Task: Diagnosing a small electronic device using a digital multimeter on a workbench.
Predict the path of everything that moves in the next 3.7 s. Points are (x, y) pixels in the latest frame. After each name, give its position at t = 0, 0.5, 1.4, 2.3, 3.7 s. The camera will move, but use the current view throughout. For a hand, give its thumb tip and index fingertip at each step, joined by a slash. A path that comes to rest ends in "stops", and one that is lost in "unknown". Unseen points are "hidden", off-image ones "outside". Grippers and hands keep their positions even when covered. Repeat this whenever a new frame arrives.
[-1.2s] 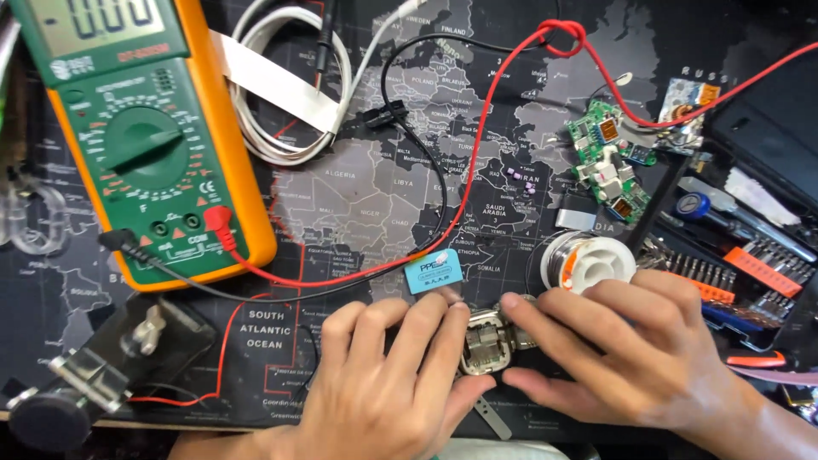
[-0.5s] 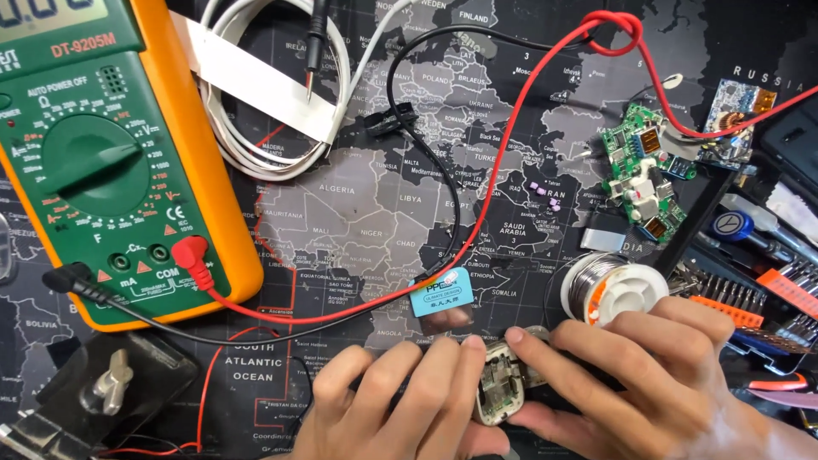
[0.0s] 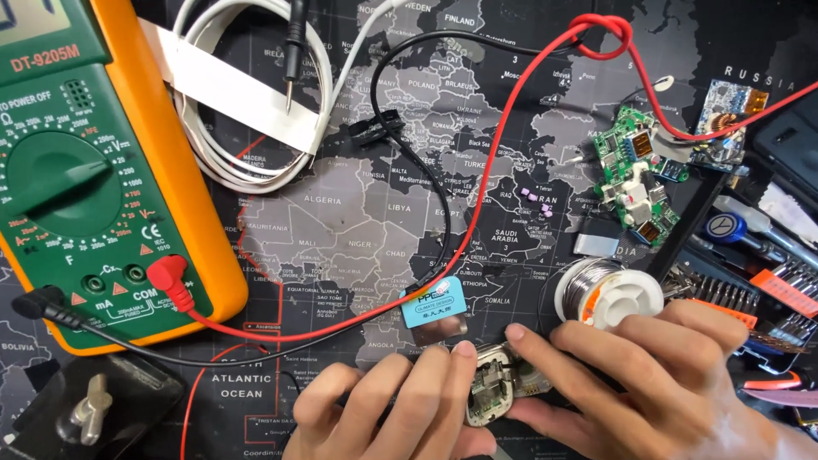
left hand: (492, 442)/(465, 345) (488, 440)/(462, 350) (481, 418)/(457, 339) (481, 418)/(452, 347) (477, 428)/(450, 338)
right hand: (509, 403)/(518, 339) (512, 409)/(532, 345) (516, 412)/(566, 382) (512, 411)/(543, 382) (500, 402)/(506, 393)

